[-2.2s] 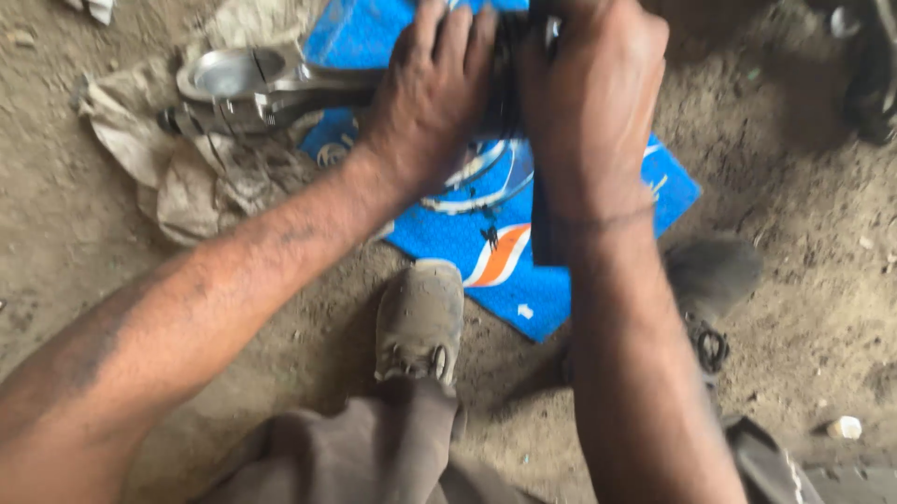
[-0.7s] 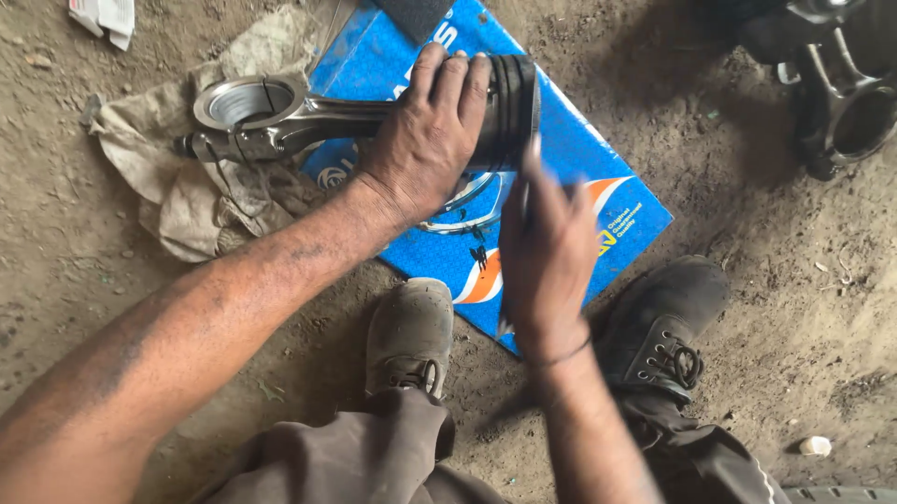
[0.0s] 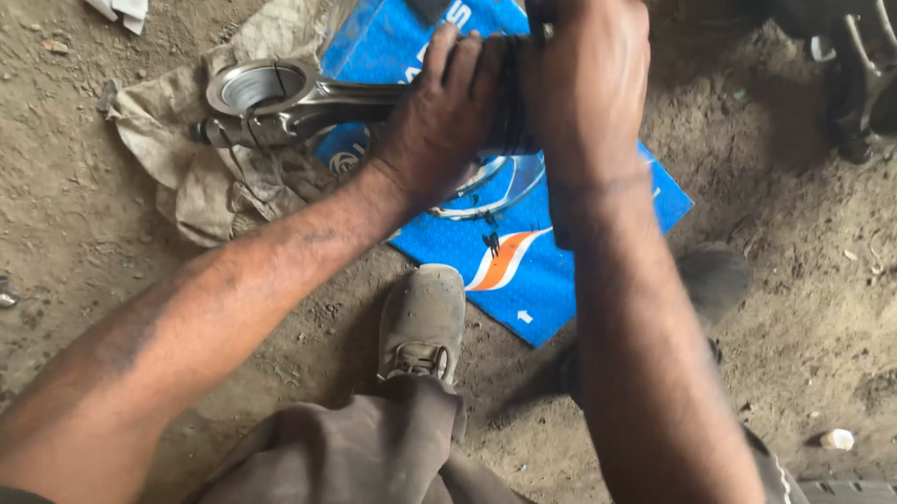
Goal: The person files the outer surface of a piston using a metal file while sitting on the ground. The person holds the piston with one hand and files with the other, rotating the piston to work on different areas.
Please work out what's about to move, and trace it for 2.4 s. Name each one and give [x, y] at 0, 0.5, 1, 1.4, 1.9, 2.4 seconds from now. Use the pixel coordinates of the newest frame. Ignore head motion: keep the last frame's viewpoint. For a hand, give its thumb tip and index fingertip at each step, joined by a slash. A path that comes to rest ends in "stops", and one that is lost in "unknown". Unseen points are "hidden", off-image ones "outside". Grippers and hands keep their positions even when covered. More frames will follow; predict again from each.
piston with connecting rod: [390, 101] [383, 95] [376, 84] [399, 86] [400, 77] [400, 59]
flat metal file: [544, 91] [543, 80] [538, 83] [522, 234] [545, 167] [549, 107]
left hand: [466, 124]/[493, 58] [465, 119]/[492, 53] [462, 110]/[490, 34] [469, 151]/[487, 23] [473, 139]/[479, 1] [474, 130]/[483, 8]
right hand: [528, 44]/[531, 19] [529, 28]/[537, 22] [540, 30]/[545, 4] [516, 249]/[528, 218] [541, 167]/[556, 135] [548, 70]/[567, 48]

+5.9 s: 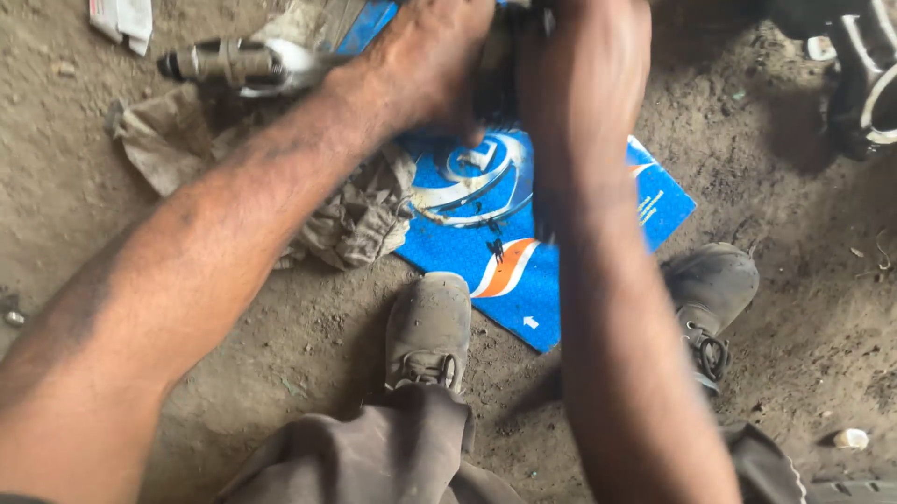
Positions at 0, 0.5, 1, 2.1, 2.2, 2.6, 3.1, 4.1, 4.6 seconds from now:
piston with connecting rod: [399, 67] [397, 70] [397, 61] [404, 64] [401, 63] [394, 66] [400, 52] [453, 83] [455, 102]
flat metal file: hidden [540, 85] [542, 81] [548, 75] [546, 76] [538, 76] [546, 75] [556, 156] [540, 146]
left hand: [473, 129]/[479, 19] [473, 132]/[477, 13] [478, 128]/[480, 1] [481, 131]/[485, 13] [479, 128]/[482, 10] [473, 127]/[481, 9] [474, 128]/[473, 27] [470, 148]/[434, 16] [475, 170]/[437, 31]

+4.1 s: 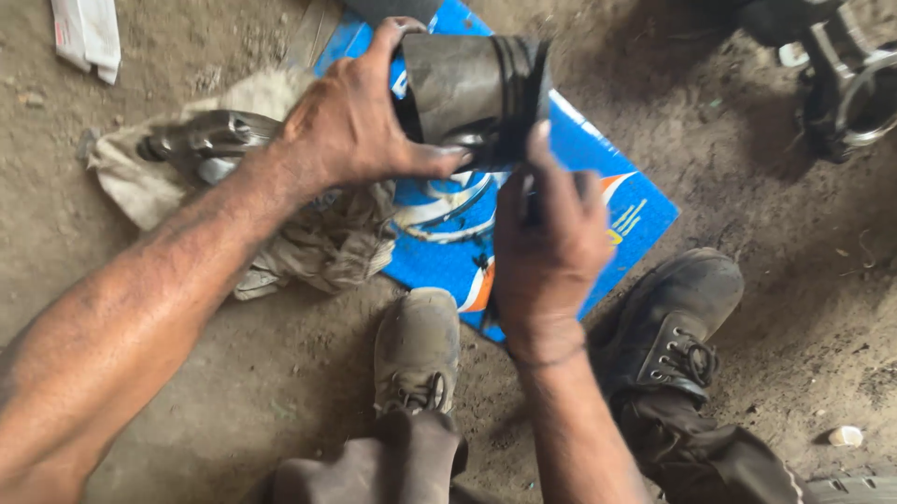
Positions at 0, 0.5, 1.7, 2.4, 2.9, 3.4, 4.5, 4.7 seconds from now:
piston with connecting rod: [428, 101] [431, 120] [437, 125] [469, 105] [477, 105] [481, 106] [470, 105] [482, 105]
flat metal file: [530, 175] [514, 164] [518, 175] [528, 95] [518, 105] [511, 131] [507, 79] [509, 174]
left hand: [448, 166]/[406, 34] [455, 187]/[409, 51] [471, 184]/[460, 56] [467, 157]/[460, 35] [467, 168]/[455, 47] [469, 172]/[456, 47] stops
right hand: [519, 169]/[535, 128] [509, 167]/[516, 132] [504, 168]/[522, 128] [503, 158]/[547, 61] [481, 175]/[534, 100] [492, 178]/[515, 111] [500, 134]/[502, 87] [494, 196]/[517, 134]

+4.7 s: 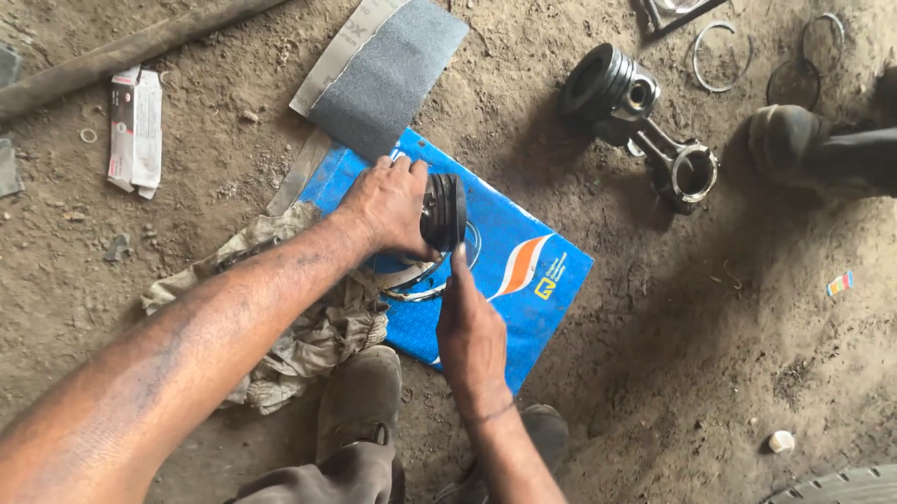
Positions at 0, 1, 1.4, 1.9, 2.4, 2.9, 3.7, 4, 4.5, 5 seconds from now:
flat metal file: [460, 252] [455, 218] [456, 234] [457, 217] [455, 198] [458, 199] [464, 223] [461, 223] [459, 251] [461, 248]
right hand: [452, 268]/[460, 226] [452, 251]/[455, 211] [450, 260]/[455, 223] [453, 247]/[459, 205] [453, 236]/[454, 198] [456, 226]/[454, 198] [457, 249]/[463, 216] [453, 246]/[459, 205] [453, 266]/[464, 228] [451, 271]/[462, 229]

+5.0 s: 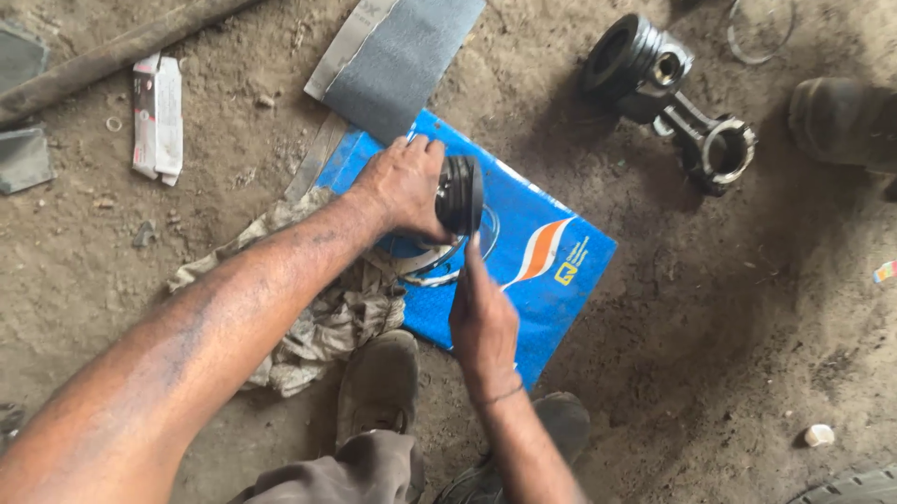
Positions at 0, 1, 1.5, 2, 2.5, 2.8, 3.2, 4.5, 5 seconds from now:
piston with connecting rod: [448, 195] [450, 197] [450, 199] [449, 196] [447, 202] [453, 200] [453, 198] [435, 215] [409, 206]
flat metal file: [474, 235] [471, 194] [472, 188] [468, 182] [469, 204] [473, 195] [477, 220] [516, 282] [507, 206]
left hand: [447, 241]/[429, 161] [451, 243]/[431, 162] [452, 245]/[431, 164] [450, 246]/[432, 162] [450, 247]/[432, 165] [453, 248]/[432, 164] [453, 242]/[431, 160] [443, 253]/[433, 153] [425, 247]/[383, 203]
right hand: [464, 258]/[475, 216] [464, 242]/[473, 203] [467, 240]/[475, 200] [464, 230]/[469, 192] [462, 243]/[469, 206] [467, 229]/[471, 195] [466, 261]/[476, 221] [501, 310]/[524, 284] [498, 224]/[508, 205]

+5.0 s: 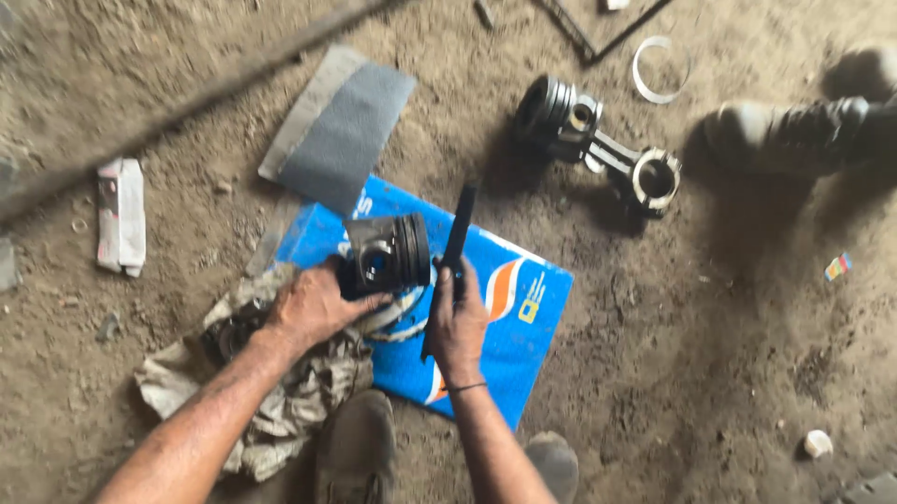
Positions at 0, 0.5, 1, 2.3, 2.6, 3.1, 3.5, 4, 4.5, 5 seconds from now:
piston with connecting rod: [364, 266] [378, 285] [372, 302] [372, 287] [372, 295] [373, 290] [377, 294] stops
flat metal file: [453, 255] [448, 244] [432, 241] [416, 266] [416, 270] [410, 261] [412, 261] [412, 262] [423, 282] [426, 284]
left hand: [382, 303]/[340, 266] [391, 324]/[354, 316] [401, 337]/[362, 302] [396, 322]/[389, 293] [398, 324]/[390, 288] [400, 324]/[388, 295] [402, 323]/[389, 287] [404, 332]/[385, 304] stops
right hand: [445, 273]/[454, 254] [444, 276]/[451, 258] [437, 275]/[442, 251] [438, 328]/[432, 269] [435, 323]/[428, 263] [425, 309]/[420, 256] [429, 308]/[422, 261] [425, 293]/[421, 246] [431, 318]/[434, 294] [435, 324]/[453, 319]

